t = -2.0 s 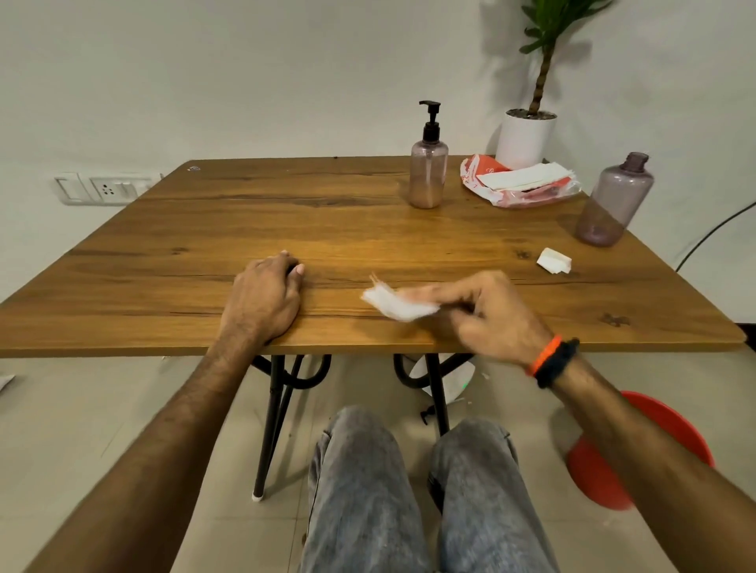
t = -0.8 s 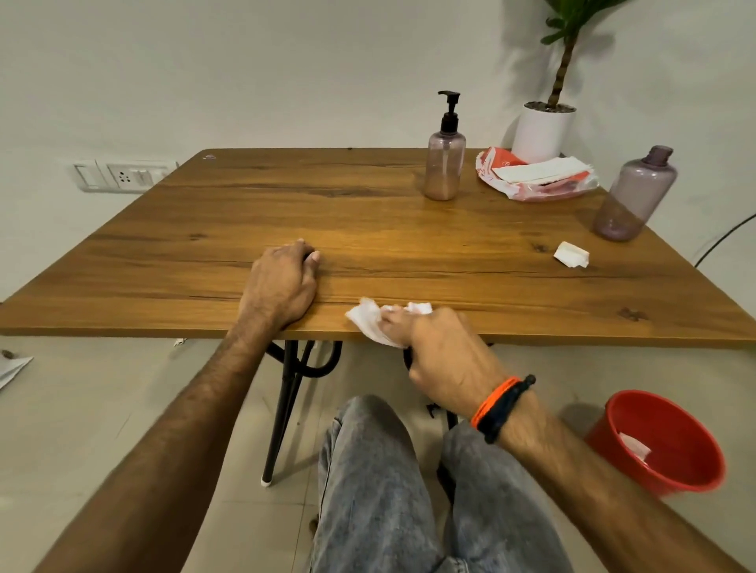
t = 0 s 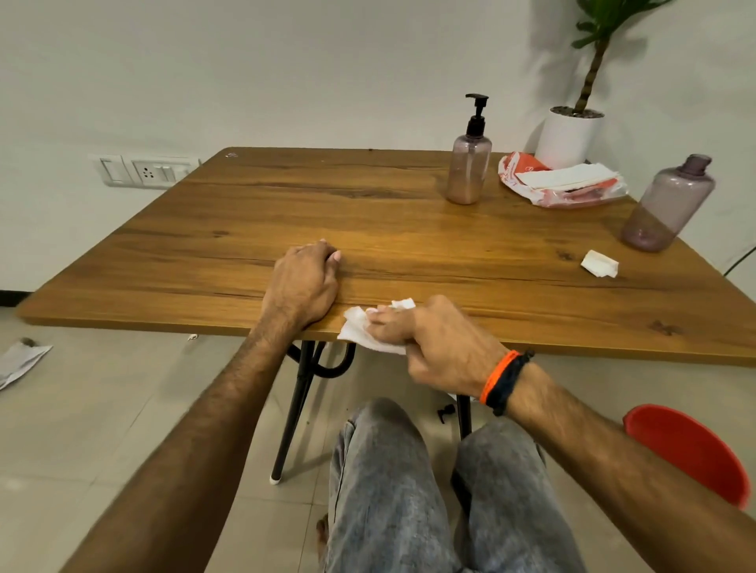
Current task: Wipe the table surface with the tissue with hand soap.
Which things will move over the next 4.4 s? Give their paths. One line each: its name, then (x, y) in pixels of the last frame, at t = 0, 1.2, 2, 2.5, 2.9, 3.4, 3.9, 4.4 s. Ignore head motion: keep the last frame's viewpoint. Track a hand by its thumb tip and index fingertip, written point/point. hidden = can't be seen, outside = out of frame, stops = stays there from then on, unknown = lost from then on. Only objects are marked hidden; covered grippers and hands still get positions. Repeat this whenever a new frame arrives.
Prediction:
large white tissue: (371, 328) (379, 272) (359, 299) (406, 220) (369, 219) (376, 219) (361, 240) (424, 210)
left hand: (336, 253)/(331, 257) (336, 253)/(330, 254) (333, 253)/(332, 252) (337, 253)/(339, 240) stops
right hand: (407, 348)/(364, 324) (375, 284)/(378, 272) (387, 320)/(334, 304) (434, 232)/(405, 213) (399, 228)/(368, 214) (400, 230)/(373, 212) (385, 256)/(341, 250) (443, 225)/(425, 211)

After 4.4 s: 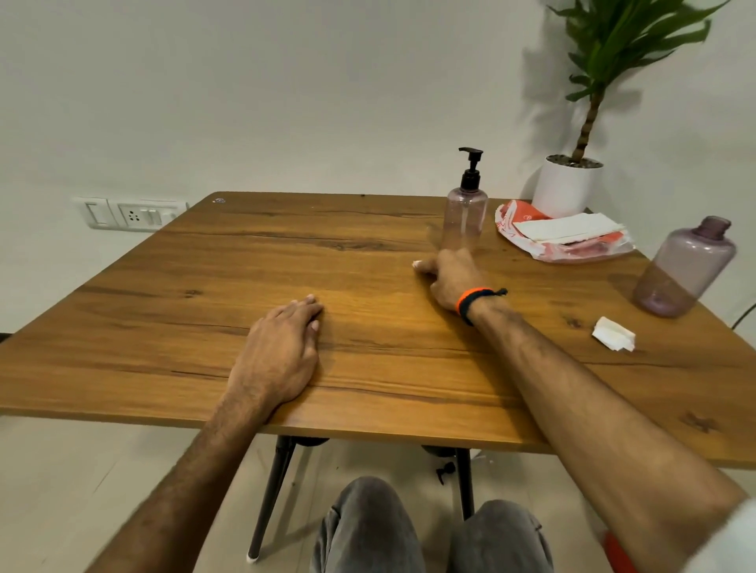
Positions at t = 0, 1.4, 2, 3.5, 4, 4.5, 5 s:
large white tissue: (418, 265) (470, 268) (484, 281) (457, 370) (427, 302) (382, 311) (437, 325)
left hand: (317, 321)/(322, 298) (318, 323)/(323, 300) (318, 321)/(322, 301) (317, 325)/(319, 306) (315, 324)/(318, 304) (315, 324)/(320, 305) (359, 323)/(357, 303)
right hand: (440, 281)/(420, 265) (493, 291)/(477, 269) (518, 308)/(494, 280) (464, 455)/(432, 384) (457, 347)/(426, 305) (394, 357)/(358, 325) (463, 362)/(454, 328)

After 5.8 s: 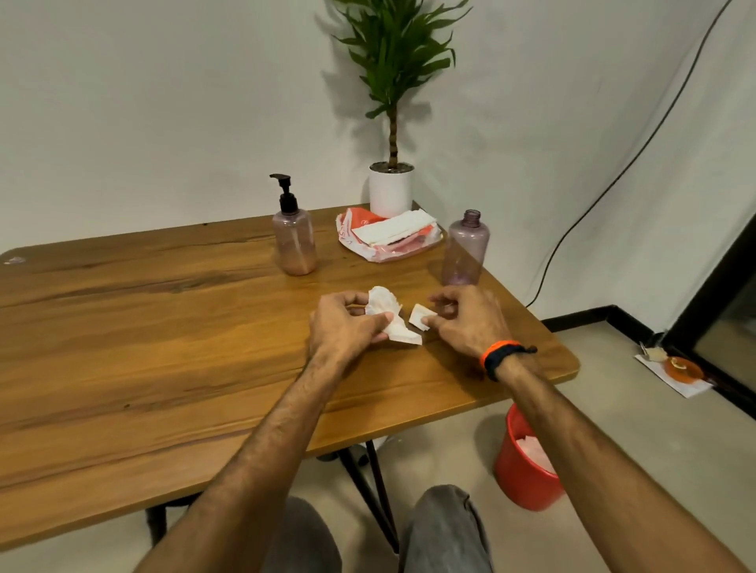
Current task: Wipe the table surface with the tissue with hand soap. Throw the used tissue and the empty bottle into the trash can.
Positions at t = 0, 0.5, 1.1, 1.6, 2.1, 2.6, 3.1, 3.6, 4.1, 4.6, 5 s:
large white tissue: (389, 314) (406, 307) (533, 308) (587, 372) (561, 444) (541, 442) stops
small folded white tissue: (422, 317) (432, 298) (545, 289) (612, 339) (588, 413) hidden hidden hidden hidden hidden hidden
empty purple bottle without cap: (465, 250) (465, 250) (465, 250) (465, 250) (465, 250) (465, 250) (465, 250) (461, 268) (506, 282) (581, 393) (557, 438)
left hand: (393, 317)/(376, 302) (413, 302)/(389, 285) (536, 291)/(533, 279) (613, 328)/(617, 319) (592, 398)/(588, 390) (600, 371)/(605, 367) unknown
right hand: (423, 318)/(429, 299) (431, 302)/(439, 291) (549, 285)/(553, 279) (616, 345)/(616, 335) (599, 422)/(588, 407) (616, 396)/(612, 386) (591, 290)/(586, 279) (478, 242)/(487, 231) (525, 237)/(533, 223) (622, 342)/(618, 330) (606, 396)/(600, 388)

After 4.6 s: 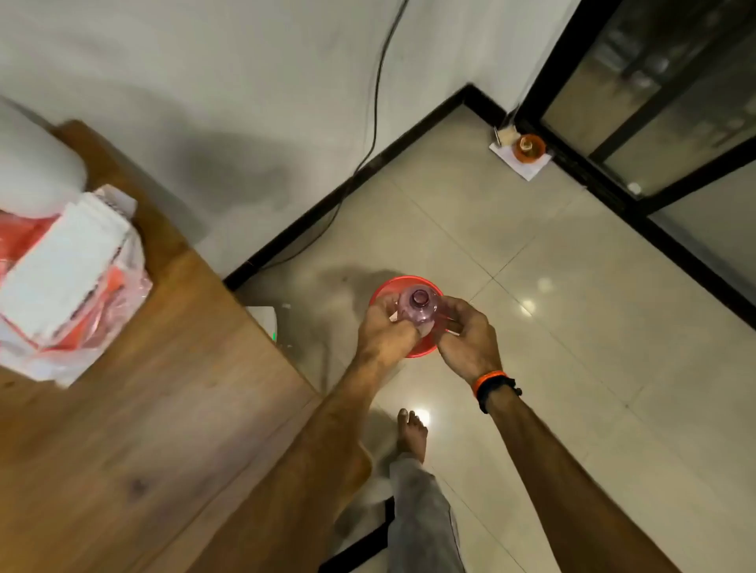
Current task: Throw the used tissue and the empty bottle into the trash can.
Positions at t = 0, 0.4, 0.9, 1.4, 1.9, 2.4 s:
empty purple bottle without cap: (419, 307) (413, 316) (405, 322) (405, 322) hidden hidden
left hand: (428, 327)/(416, 306) (417, 320)/(409, 307) (405, 314)/(402, 303) (285, 337)/(272, 310) outside outside
right hand: (433, 330)/(432, 301) (436, 328)/(433, 309) (428, 321)/(429, 305) (354, 341)/(350, 309) outside outside

